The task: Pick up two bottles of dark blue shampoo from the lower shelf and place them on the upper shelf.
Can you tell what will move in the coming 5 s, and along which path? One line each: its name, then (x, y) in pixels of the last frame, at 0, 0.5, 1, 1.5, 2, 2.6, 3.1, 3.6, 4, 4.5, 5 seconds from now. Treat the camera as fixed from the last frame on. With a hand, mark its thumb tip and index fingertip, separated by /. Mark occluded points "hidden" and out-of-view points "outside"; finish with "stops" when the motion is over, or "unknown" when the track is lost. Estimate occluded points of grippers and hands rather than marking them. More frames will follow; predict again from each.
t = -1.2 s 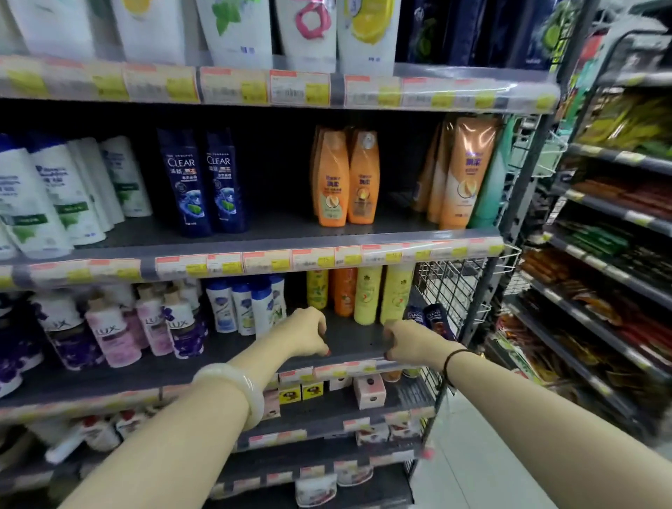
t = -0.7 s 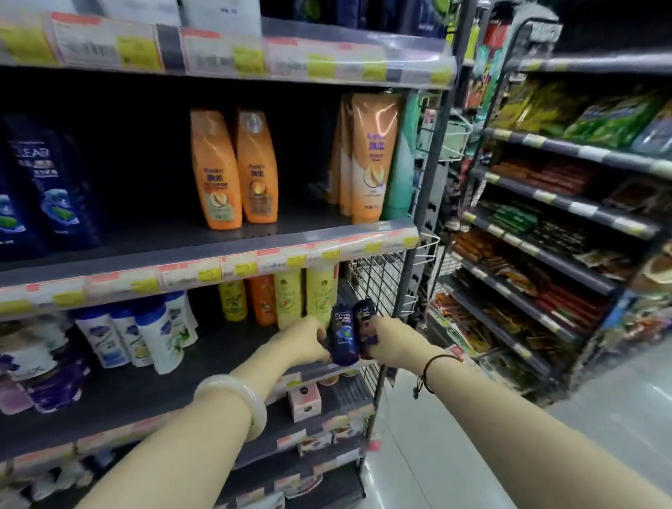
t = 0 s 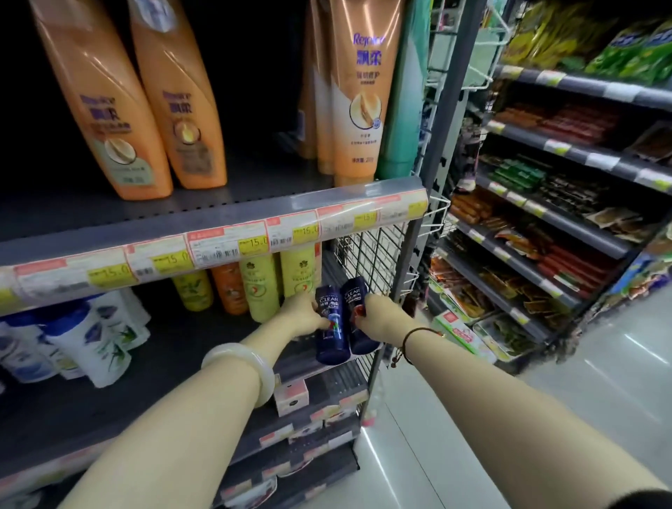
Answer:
dark blue Clear shampoo bottle with blue-green emblem: (331, 325) (331, 324) (335, 322) (330, 340) (286, 355) (38, 352) outside outside outside outside outside
dark blue Clear shampoo bottle with red emblem: (359, 316) (360, 315) (364, 321) (364, 338) (335, 348) (125, 347) outside outside outside outside outside
left hand: (336, 323)/(322, 313) (340, 327)/(328, 303) (347, 337)/(331, 306) (336, 355)/(328, 319) (288, 379)/(290, 328) (49, 394)/(69, 290) outside outside outside outside outside
right hand: (357, 316)/(362, 319) (351, 315)/(357, 314) (358, 331)/(361, 326) (358, 356)/(357, 326) (336, 365)/(322, 319) (155, 367)/(124, 297) outside outside outside outside outside

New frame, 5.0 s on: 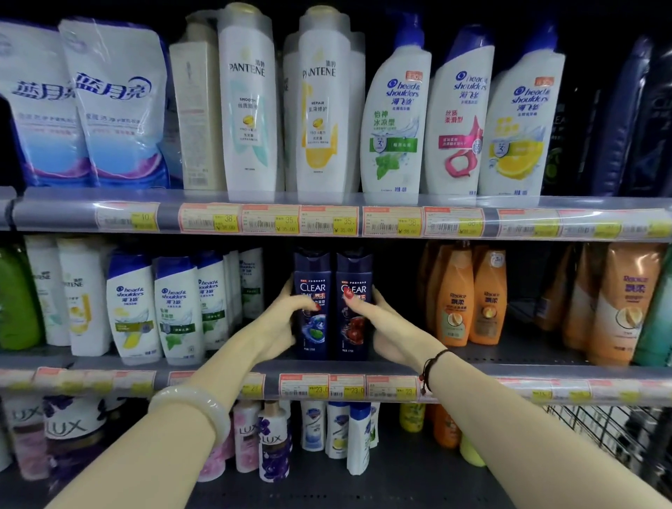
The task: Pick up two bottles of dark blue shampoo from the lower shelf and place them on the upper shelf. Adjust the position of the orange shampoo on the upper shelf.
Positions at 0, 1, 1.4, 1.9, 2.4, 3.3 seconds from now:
left hand: (321, 315)/(318, 275) (326, 333)/(308, 277) (324, 333)/(306, 280) (317, 327)/(294, 302) (387, 351)/(378, 323) (463, 323)/(443, 303)
right hand: (335, 299)/(352, 281) (335, 334)/(353, 295) (342, 334)/(348, 299) (365, 330)/(372, 314) (444, 354)/(440, 331) (486, 326)/(493, 301)

